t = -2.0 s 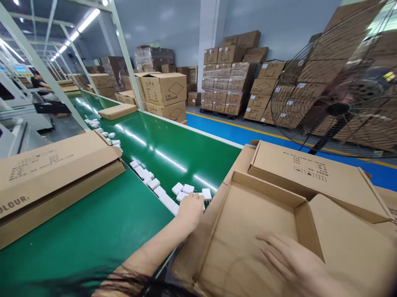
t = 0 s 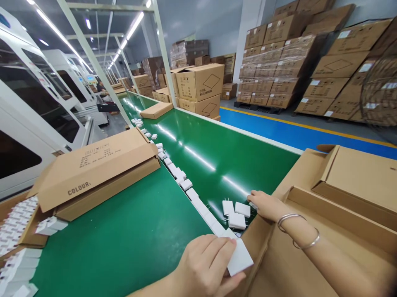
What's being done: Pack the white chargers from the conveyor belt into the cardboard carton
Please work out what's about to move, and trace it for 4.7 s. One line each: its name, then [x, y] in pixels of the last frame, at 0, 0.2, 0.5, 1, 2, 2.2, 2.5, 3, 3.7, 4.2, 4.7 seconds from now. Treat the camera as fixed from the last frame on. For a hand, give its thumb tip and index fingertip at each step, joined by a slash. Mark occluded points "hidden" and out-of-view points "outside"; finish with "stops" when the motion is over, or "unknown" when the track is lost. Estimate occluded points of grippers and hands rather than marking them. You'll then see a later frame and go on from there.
pair of white chargers: [236, 254] [234, 253] [228, 237] [214, 218] [244, 243] outside outside outside outside outside outside
pair of white chargers: [254, 203] [254, 203] [252, 200] [247, 207] outside outside outside outside outside outside outside
left hand: [244, 277]/[240, 248] [234, 268]/[239, 246] [223, 249]/[230, 225] [214, 226]/[217, 217] [260, 261]/[272, 256] outside outside outside outside outside [269, 282]/[275, 288]

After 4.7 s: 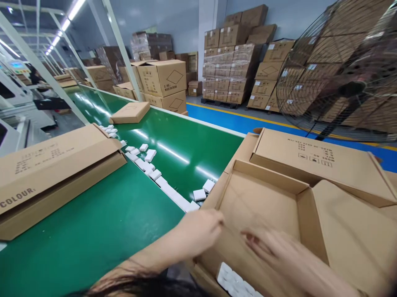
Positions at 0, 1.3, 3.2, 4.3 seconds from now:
left hand: [216, 226]/[222, 230] [203, 221]/[206, 230] [180, 208]/[185, 195] [192, 184]/[188, 180]
right hand: [248, 239]/[247, 250] [223, 227]/[214, 208] unknown

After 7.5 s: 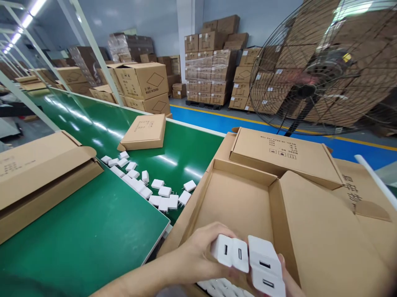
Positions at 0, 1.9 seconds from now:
left hand: [247, 288]/[243, 249] [173, 194]/[172, 188]
right hand: [278, 258]/[250, 245] [188, 182]/[189, 176]

